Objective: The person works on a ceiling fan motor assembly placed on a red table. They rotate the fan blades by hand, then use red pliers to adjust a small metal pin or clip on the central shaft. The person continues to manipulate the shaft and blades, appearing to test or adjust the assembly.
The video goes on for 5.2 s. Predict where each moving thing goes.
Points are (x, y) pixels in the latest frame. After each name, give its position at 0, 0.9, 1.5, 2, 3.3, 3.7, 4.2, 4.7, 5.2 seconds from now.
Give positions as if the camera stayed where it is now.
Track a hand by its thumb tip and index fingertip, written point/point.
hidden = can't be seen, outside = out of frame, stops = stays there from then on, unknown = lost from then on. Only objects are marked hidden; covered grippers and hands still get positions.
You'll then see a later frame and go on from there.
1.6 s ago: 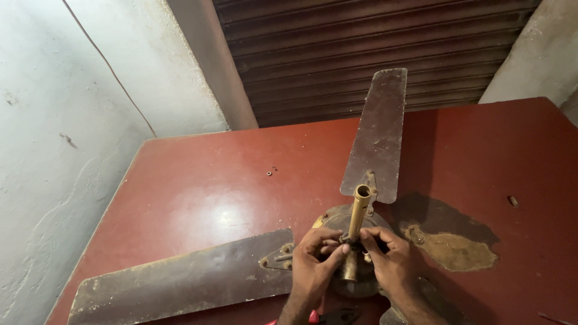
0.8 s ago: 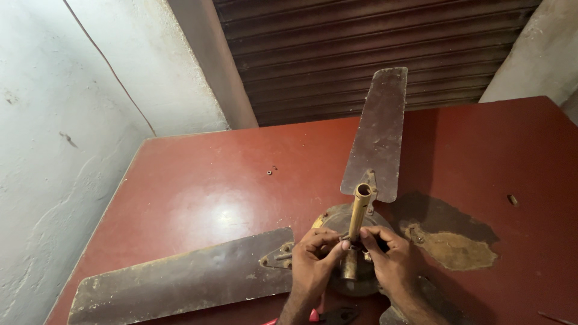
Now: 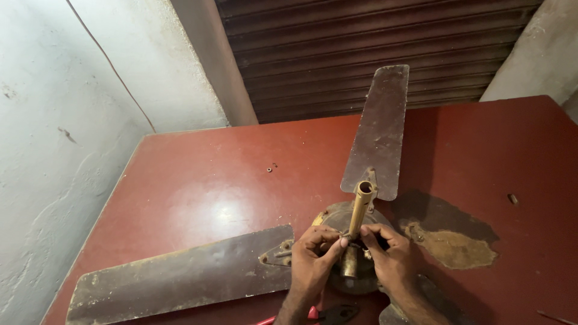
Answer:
small metal nut: (342, 235) (342, 236) (342, 238) (342, 237) (341, 236) (340, 236) (341, 236) (339, 234) (316, 211)
left hand: (344, 242)/(341, 240) (344, 243)/(341, 237) (343, 244)/(341, 238) (344, 244)/(342, 237) (343, 243)/(340, 237) (343, 243)/(340, 240) (344, 244)/(340, 236) (340, 239)/(338, 235) (317, 218)/(316, 209)

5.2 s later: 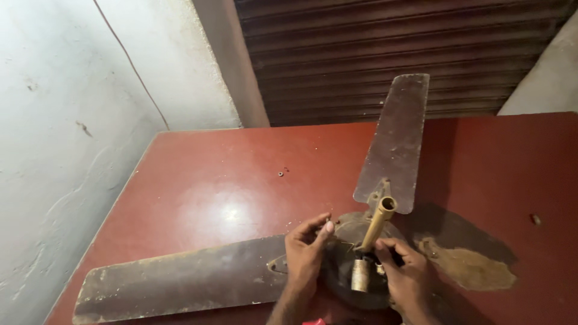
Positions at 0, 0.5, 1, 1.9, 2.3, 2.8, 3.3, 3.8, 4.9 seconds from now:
small metal nut: (329, 219) (284, 182) (256, 177) (255, 179) stops
left hand: (329, 226)/(328, 217) (285, 185)/(280, 180) (259, 178)/(255, 174) (257, 182)/(253, 175) (266, 177)/(256, 164) (312, 230)/(305, 206) outside/(341, 255) outside/(348, 258) (374, 294)/(346, 248)
right hand: (376, 244)/(373, 243) (382, 247)/(381, 246) (389, 258)/(390, 252) (386, 264)/(381, 255) (380, 254)/(377, 248) (378, 245)/(375, 245) stops

